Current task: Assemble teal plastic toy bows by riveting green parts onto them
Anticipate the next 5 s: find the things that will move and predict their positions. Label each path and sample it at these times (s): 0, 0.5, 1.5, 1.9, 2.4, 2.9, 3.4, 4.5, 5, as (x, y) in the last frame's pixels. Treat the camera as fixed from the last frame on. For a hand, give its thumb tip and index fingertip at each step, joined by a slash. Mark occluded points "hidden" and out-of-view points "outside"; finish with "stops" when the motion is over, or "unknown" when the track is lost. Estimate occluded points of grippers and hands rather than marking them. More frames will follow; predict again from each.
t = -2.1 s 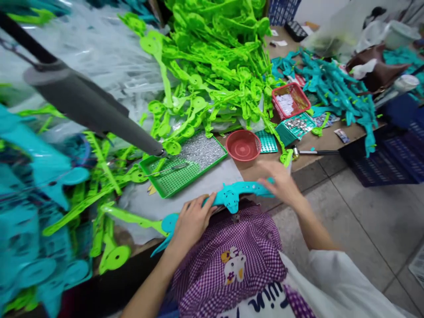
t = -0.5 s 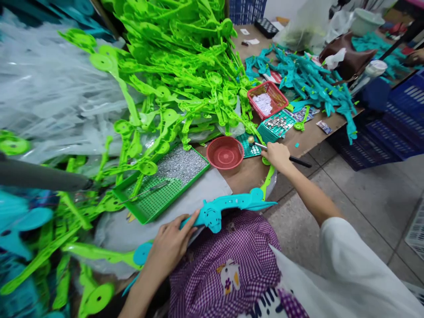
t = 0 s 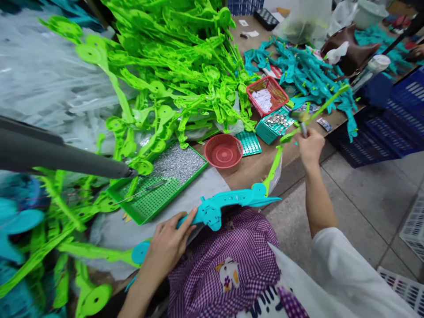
teal toy bow with green limbs: (211, 213) (209, 201) (210, 201) (211, 200) (210, 202) (214, 206) (222, 222) (239, 186) (240, 187)
small black-handled mallet: (307, 141) (303, 143) (286, 178) (288, 184) (296, 176) (303, 175) (315, 189) (272, 203) (226, 242)
green plastic bow limb: (317, 113) (298, 128) stops
left hand: (191, 228)/(195, 209) (193, 214)/(196, 199) (195, 213)/(198, 197) (195, 213)/(197, 197) (194, 212)/(197, 197) (197, 220)/(197, 204) (198, 231)/(201, 224) (178, 244)/(169, 225) (185, 235)/(182, 217)
right hand: (295, 133)/(294, 136) (299, 138)/(301, 139) (277, 176)/(271, 165) (279, 178)/(275, 167) (280, 166)/(278, 156) (297, 162)/(290, 157) (308, 175)/(304, 171) (267, 194)/(266, 185) (223, 225)/(213, 214)

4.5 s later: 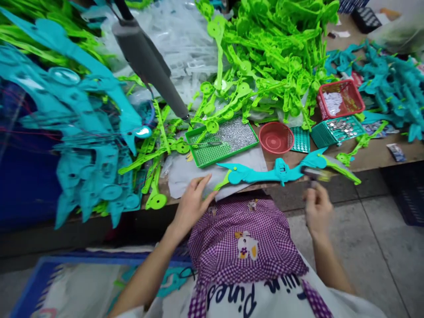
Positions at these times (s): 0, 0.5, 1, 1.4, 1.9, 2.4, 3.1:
small black-handled mallet: (315, 194) (271, 199) (234, 159) (256, 197) (257, 193) (238, 202) (311, 166)
left hand: (217, 193)/(217, 176) (221, 191)/(223, 176) (208, 196)/(203, 183) (200, 204)/(200, 205) (201, 201)/(186, 208) (199, 202)/(187, 208) (183, 195)/(178, 195)
right hand: (307, 189)/(305, 182) (255, 196)/(250, 184) (233, 172)/(225, 148) (242, 195)/(235, 184) (241, 191)/(235, 180) (225, 205)/(218, 194) (296, 170)/(299, 162)

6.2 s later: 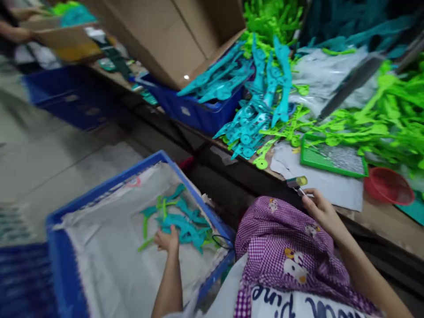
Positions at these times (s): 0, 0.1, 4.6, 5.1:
small black-handled mallet: (308, 198) (318, 199) (380, 209) (380, 209)
right hand: (302, 196)/(300, 196) (316, 197)/(314, 199) (377, 152)/(371, 147) (370, 154)/(364, 149)

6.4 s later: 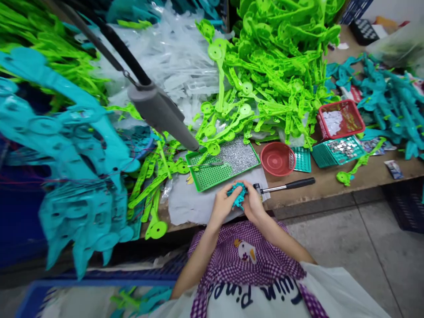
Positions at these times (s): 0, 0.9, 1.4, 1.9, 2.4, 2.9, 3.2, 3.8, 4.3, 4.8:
handful of small teal clips: (237, 195) (232, 193) (226, 196) (219, 195) (218, 196) (220, 196) (220, 197) (217, 200) (216, 203) (213, 177)
small bunch of teal clips: hidden hidden hidden (239, 192) (245, 188) (247, 187) (253, 180) (268, 173) (279, 167) (278, 160)
left hand: (243, 188)/(242, 185) (232, 184)/(230, 184) (226, 187)/(222, 190) (223, 185)/(219, 188) (222, 186)/(216, 189) (223, 187)/(217, 189) (223, 187)/(218, 189) (223, 189)/(219, 191) (222, 192)/(217, 194) (214, 161)/(210, 167)
right hand: (243, 180)/(238, 183) (244, 184)/(242, 185) (243, 185)/(240, 186) (238, 189)/(241, 189) (247, 184)/(249, 182) (251, 180)/(249, 179) (250, 170)/(252, 169) (241, 188)/(240, 186) (274, 157)/(274, 164) (305, 144)/(286, 147)

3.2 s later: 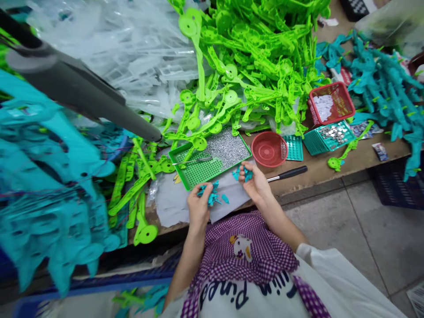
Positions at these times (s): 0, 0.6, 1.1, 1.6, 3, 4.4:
handful of small teal clips: (211, 194) (208, 197) (206, 200) (199, 174) (220, 191) (215, 198)
small bunch of teal clips: (244, 174) (259, 166) (270, 159) (268, 152) (263, 148) (263, 148)
left hand: (212, 183)/(208, 186) (213, 186)/(209, 188) (211, 189)/(207, 191) (198, 157)/(195, 164) (224, 186)/(227, 184) (216, 180)/(216, 182)
right hand: (240, 163)/(242, 162) (233, 182)/(232, 180) (265, 148)/(265, 155) (296, 131)/(277, 136) (225, 181)/(226, 181) (260, 153)/(264, 150)

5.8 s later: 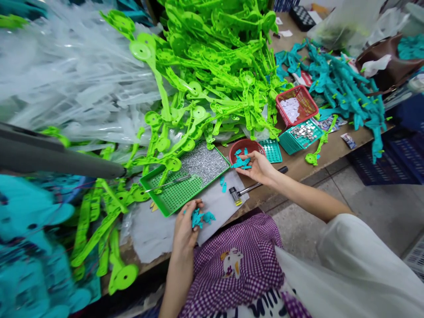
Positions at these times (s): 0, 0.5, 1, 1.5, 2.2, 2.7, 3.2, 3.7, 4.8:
handful of small teal clips: (199, 218) (199, 219) (196, 220) (185, 222) (180, 230) (182, 231) (189, 230) (192, 220) (196, 219)
small bunch of teal clips: (242, 163) (228, 182) (243, 160) stops
single small teal clip: hidden hidden (210, 217) (207, 218) (214, 211) (214, 207) hidden hidden hidden
left hand: (197, 201)/(199, 203) (198, 201)/(199, 203) (197, 202)/(198, 204) (183, 213)/(184, 208) (181, 220)/(178, 218) (184, 221)/(182, 219) (187, 220)/(185, 216) (187, 211)/(195, 198) (191, 210)/(198, 196)
right hand: (246, 156)/(246, 155) (230, 174)/(230, 174) (242, 159)/(240, 155) (212, 220)/(211, 209) (214, 215)/(214, 210) (218, 209)/(216, 206) (231, 185)/(223, 189) (223, 187)/(224, 184) (235, 180)/(235, 182)

